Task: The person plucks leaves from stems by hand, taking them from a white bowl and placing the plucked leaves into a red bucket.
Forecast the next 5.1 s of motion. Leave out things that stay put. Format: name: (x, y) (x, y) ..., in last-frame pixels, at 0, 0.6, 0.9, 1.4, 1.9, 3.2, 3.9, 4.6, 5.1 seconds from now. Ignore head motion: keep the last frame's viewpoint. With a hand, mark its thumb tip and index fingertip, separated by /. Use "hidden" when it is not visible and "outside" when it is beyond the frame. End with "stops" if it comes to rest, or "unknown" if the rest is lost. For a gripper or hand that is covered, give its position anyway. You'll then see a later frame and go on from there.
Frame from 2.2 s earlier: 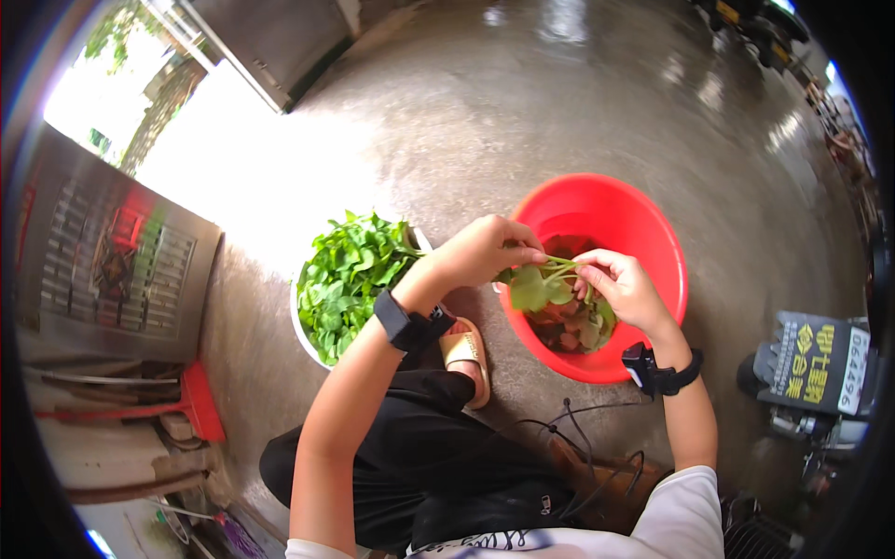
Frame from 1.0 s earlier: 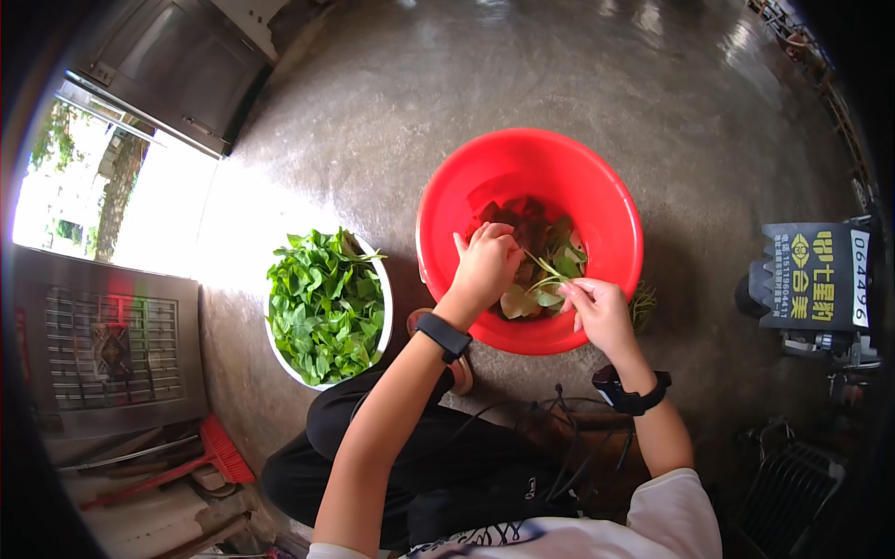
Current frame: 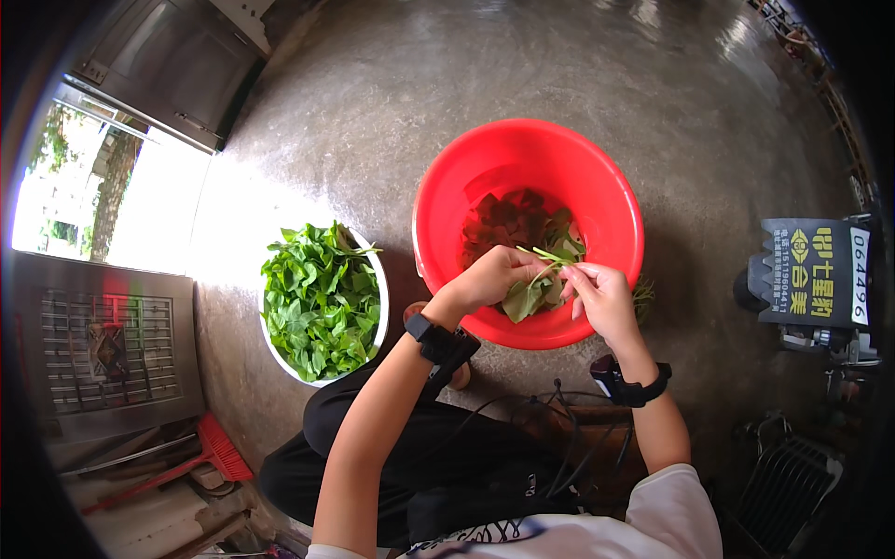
leafy green stem: (554, 263) (562, 255) (566, 253) (560, 263) (643, 263) hidden hidden hidden hidden
leafy green stem: hidden hidden hidden hidden hidden hidden hidden (295, 289) (226, 290)
left hand: (545, 273)/(552, 279) (525, 252)/(524, 247) (546, 268)/(544, 263) (534, 254)/(534, 251) (518, 245)/(510, 215) (505, 209)/(504, 205) (336, 282)/(337, 282) (299, 300)/(289, 302) (233, 306)/(227, 307)
right hand: (568, 270)/(557, 275) (578, 266)/(571, 272) (582, 264)/(574, 269) (574, 275)/(567, 281) (654, 279)/(645, 279) (602, 288)/(629, 245) (627, 278)/(641, 238) (622, 271)/(632, 246) (312, 301)/(309, 292)

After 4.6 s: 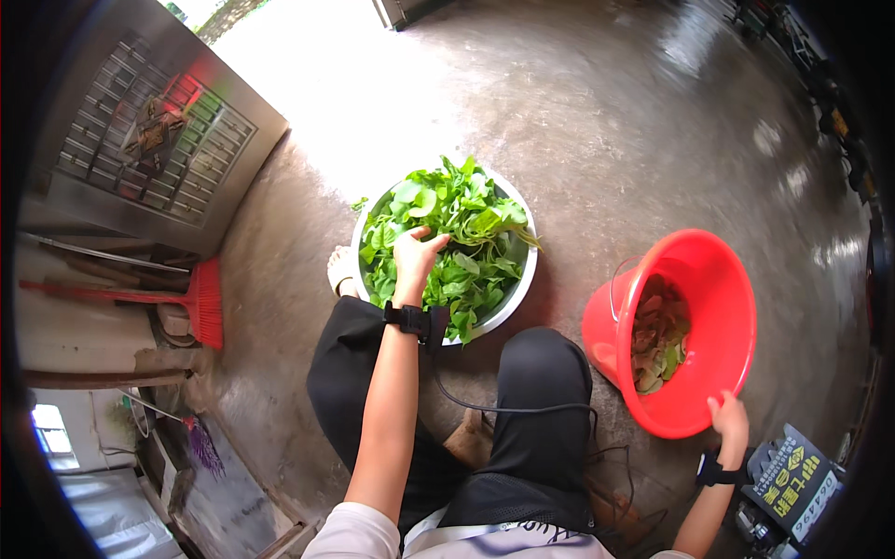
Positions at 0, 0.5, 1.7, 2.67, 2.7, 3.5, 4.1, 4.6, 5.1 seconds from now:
leafy green stem: (445, 224) (406, 180) (458, 193) (713, 363) (711, 362) (712, 358) (701, 355) (718, 361) (710, 350)
left hand: (445, 239)/(424, 230) (408, 206)/(386, 197) (390, 187)/(392, 177) (705, 350)/(702, 348) (700, 348)/(698, 344) (702, 367)/(693, 353) (678, 324)/(672, 322) (695, 321)/(689, 308) (687, 338)/(684, 334)
right hand: (711, 403)/(723, 389) (521, 274)/(515, 260) (496, 195)/(487, 199) (718, 389)/(714, 381) (716, 390)/(713, 383) (716, 383)/(709, 372) (711, 380)/(699, 385) (722, 383)/(707, 391) (722, 379)/(707, 379)

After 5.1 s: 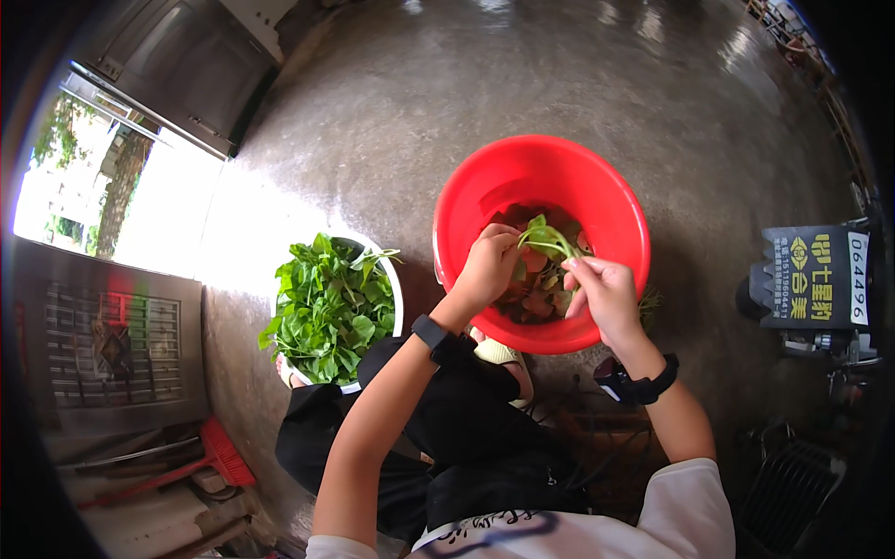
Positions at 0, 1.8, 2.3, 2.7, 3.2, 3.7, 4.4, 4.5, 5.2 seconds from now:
leafy green stem: hidden hidden hidden (285, 300) (273, 308) (407, 271) (530, 258) (541, 249) (554, 254)
left hand: (523, 247)/(523, 245) (322, 269)/(321, 264) (365, 290)/(365, 300) (281, 309)/(292, 314) (321, 327)/(319, 309) (405, 266)/(408, 256) (496, 211)/(490, 192) (492, 198)/(484, 181) (544, 260)/(548, 234)
right hand: (576, 260)/(562, 271) (692, 255)/(703, 248) (662, 239)/(672, 232) (432, 250)/(436, 235) (296, 306)/(303, 305) (433, 267)/(439, 271) (577, 267)/(571, 264) (588, 261)/(581, 256) (590, 261)/(582, 247)

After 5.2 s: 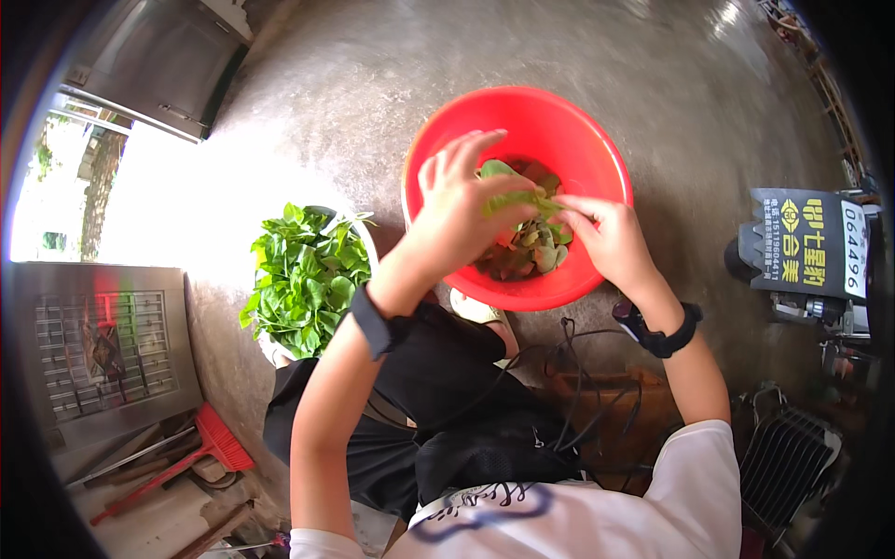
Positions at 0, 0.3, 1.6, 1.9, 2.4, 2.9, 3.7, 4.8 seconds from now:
left hand: (517, 210)/(520, 182) (487, 203)/(488, 191) (500, 212)/(497, 191) (507, 204)/(498, 197) (473, 180)/(459, 153) (506, 204)/(505, 199) (264, 244)/(267, 239) (198, 313)/(186, 305)
right hand: (569, 211)/(559, 197) (566, 214)/(558, 202) (560, 231)/(553, 210) (557, 234)/(553, 212) (562, 227)/(556, 206) (566, 236)/(558, 218) (659, 229)/(672, 206) (381, 217)/(373, 189)

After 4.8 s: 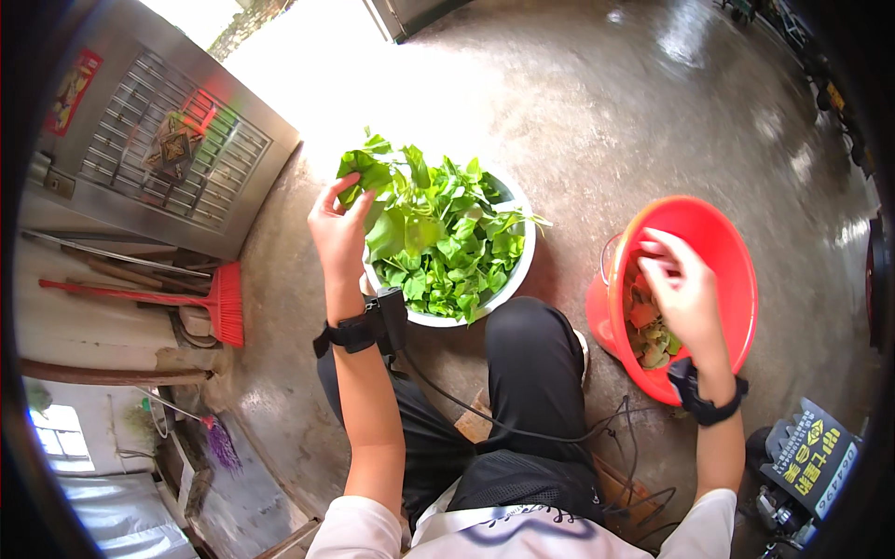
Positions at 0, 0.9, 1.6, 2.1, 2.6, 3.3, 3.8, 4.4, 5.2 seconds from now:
leafy green stem: (385, 182) (411, 202) (382, 194) (646, 265) (696, 301) (700, 312) (702, 308) (711, 322) hidden
left hand: (371, 192)/(358, 173) (351, 219)/(324, 209) (398, 240)/(393, 239) (630, 252)/(629, 236) (687, 297)/(688, 295) (686, 338)/(689, 288) (677, 315)/(677, 305) (654, 298)/(655, 275) (424, 250)/(430, 254)
right hand: (649, 262)/(651, 234) (416, 186)/(415, 193) (412, 175)/(405, 178) (674, 284)/(657, 285) (709, 326)/(694, 325) (709, 334)/(697, 330) (712, 331)/(700, 327) (717, 340)/(707, 335) (763, 363)/(770, 362)

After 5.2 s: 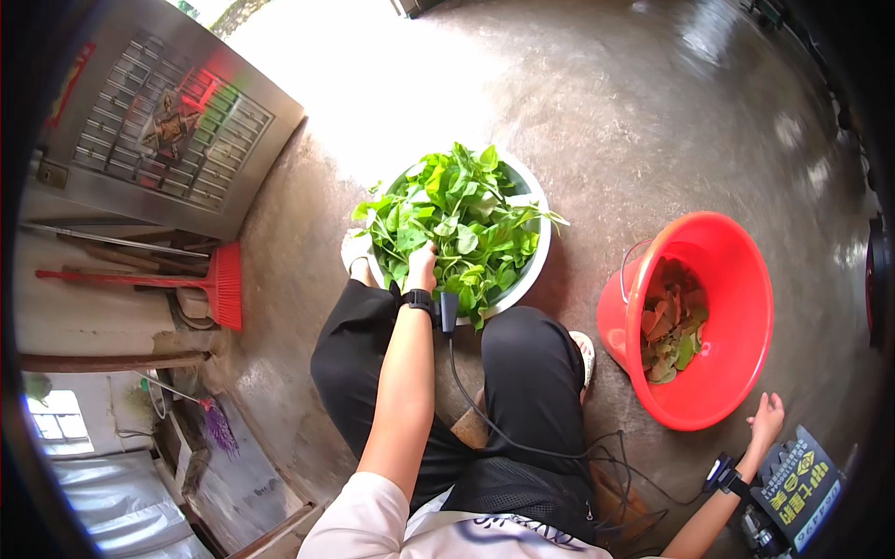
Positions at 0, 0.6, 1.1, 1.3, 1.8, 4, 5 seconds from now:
leafy green stem: hidden (438, 190) (459, 177) (480, 183) (676, 253) (720, 346) (727, 338)
left hand: (437, 242)/(443, 246) (399, 208)/(409, 202) (429, 231)/(436, 221) (435, 225)/(451, 221) (591, 219)/(589, 215) (694, 311)/(692, 309) (709, 337)/(708, 335)
right hand: (768, 393)/(775, 393) (481, 248)/(478, 233) (448, 200)/(448, 199) (477, 198)/(477, 201) (670, 294)/(653, 291) (733, 375)/(735, 376) (730, 376)/(733, 378)

